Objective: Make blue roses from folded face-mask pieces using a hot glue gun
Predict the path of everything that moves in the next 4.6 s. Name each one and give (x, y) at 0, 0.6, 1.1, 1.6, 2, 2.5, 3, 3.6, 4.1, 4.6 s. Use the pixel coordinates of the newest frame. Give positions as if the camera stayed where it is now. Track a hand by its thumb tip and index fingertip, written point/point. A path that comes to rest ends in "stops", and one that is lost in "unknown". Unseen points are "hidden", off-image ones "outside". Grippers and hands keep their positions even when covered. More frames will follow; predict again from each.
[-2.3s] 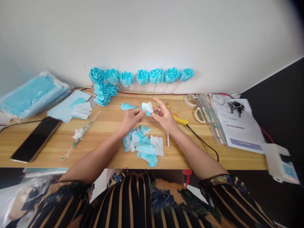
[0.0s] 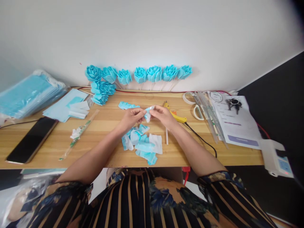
left hand: (149, 112)/(145, 118) (147, 109)/(143, 117) (147, 108)/(143, 119) (147, 110)/(143, 119) (147, 110)/(142, 120) (145, 106)/(142, 115) (145, 111)/(143, 115) (150, 112)/(145, 115) stops
right hand: (149, 110)/(149, 112) (151, 111)/(149, 105) (149, 112)/(149, 113) (149, 111)/(150, 112) (150, 109)/(148, 101) (150, 109)/(149, 100) (150, 110)/(149, 100) (149, 111)/(148, 99) (149, 111)/(150, 98) (150, 111)/(151, 96)

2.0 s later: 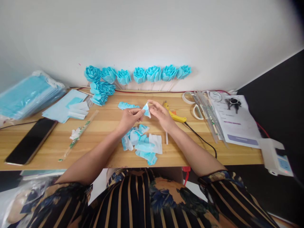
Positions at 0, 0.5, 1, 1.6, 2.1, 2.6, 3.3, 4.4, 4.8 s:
yellow hot glue gun: (175, 116) (175, 116) (175, 116) (175, 116) (175, 116) (175, 116) (168, 114) stops
left hand: (146, 110)/(142, 120) (144, 106)/(142, 115) (145, 111)/(143, 115) (149, 112)/(145, 115) (149, 114)/(147, 116) (148, 113)/(146, 118) (145, 109)/(142, 114) stops
right hand: (150, 109)/(147, 101) (150, 109)/(149, 100) (149, 110)/(148, 100) (149, 111)/(148, 99) (149, 111)/(150, 98) (149, 111)/(151, 96) (173, 119)/(166, 108) (167, 114)/(159, 112) (165, 115)/(159, 111)

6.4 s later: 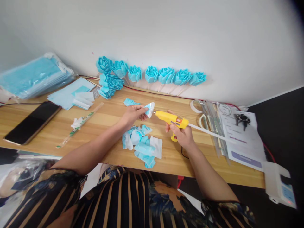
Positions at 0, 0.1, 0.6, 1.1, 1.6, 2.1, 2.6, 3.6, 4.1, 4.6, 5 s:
yellow hot glue gun: (173, 120) (173, 120) (171, 121) (177, 119) (177, 119) (179, 118) (173, 122) (172, 121) (179, 119) stops
left hand: (150, 109)/(147, 113) (150, 108)/(147, 113) (151, 108)/(147, 113) (152, 111)/(148, 115) (154, 113)/(149, 118) (152, 109)/(147, 113) (150, 108)/(146, 112) (151, 108)/(148, 113) (151, 110)/(148, 114) stops
right hand: (169, 124)/(164, 114) (169, 124)/(164, 114) (168, 124)/(162, 120) (174, 122)/(167, 116) (173, 122)/(167, 111) (174, 121)/(170, 111) (171, 125)/(163, 117) (169, 125)/(163, 125) (179, 121)/(169, 116) (176, 121)/(168, 116) (174, 122)/(166, 118)

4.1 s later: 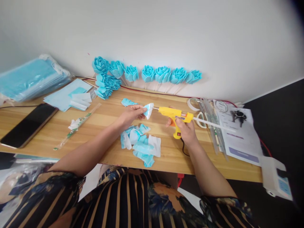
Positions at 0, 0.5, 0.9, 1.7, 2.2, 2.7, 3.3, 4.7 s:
yellow hot glue gun: (175, 116) (175, 116) (173, 117) (183, 119) (185, 128) stops
right hand: (176, 118)/(166, 114) (173, 119)/(165, 115) (171, 120)/(163, 116) (186, 123)/(184, 112) (157, 117)/(155, 116) (154, 117)/(152, 118) (156, 117)/(155, 118) (156, 117)/(155, 119)

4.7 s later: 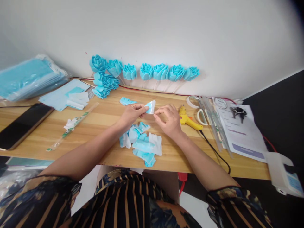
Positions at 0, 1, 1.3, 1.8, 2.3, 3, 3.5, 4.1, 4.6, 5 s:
left hand: (151, 108)/(147, 113) (152, 110)/(148, 115) (153, 110)/(148, 115) (153, 110)/(149, 115) (153, 111)/(147, 117) (152, 110)/(146, 116) (153, 112)/(148, 117) (152, 111)/(146, 116) (153, 113)/(147, 117) (153, 114)/(147, 117)
right hand: (155, 114)/(155, 115) (156, 112)/(158, 112) (156, 112)/(159, 111) (157, 112)/(161, 110) (156, 112)/(161, 109) (151, 116)/(157, 97) (151, 114)/(155, 97) (151, 116)/(154, 99) (153, 114)/(155, 99) (158, 110)/(158, 97)

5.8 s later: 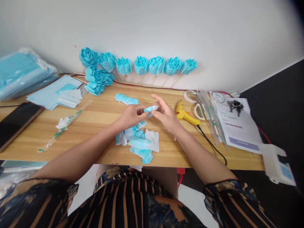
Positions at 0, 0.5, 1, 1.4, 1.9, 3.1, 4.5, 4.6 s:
left hand: (148, 113)/(142, 117) (148, 108)/(141, 116) (148, 108)/(142, 116) (149, 109)/(143, 115) (148, 108)/(143, 114) (148, 105)/(145, 112) (151, 107)/(146, 117) (153, 109)/(146, 117)
right hand: (150, 111)/(150, 95) (155, 106)/(152, 94) (154, 105)/(152, 105) (154, 107)/(151, 105) (155, 108)/(149, 107) (157, 108)/(145, 108) (153, 110)/(149, 101) (154, 109)/(151, 99)

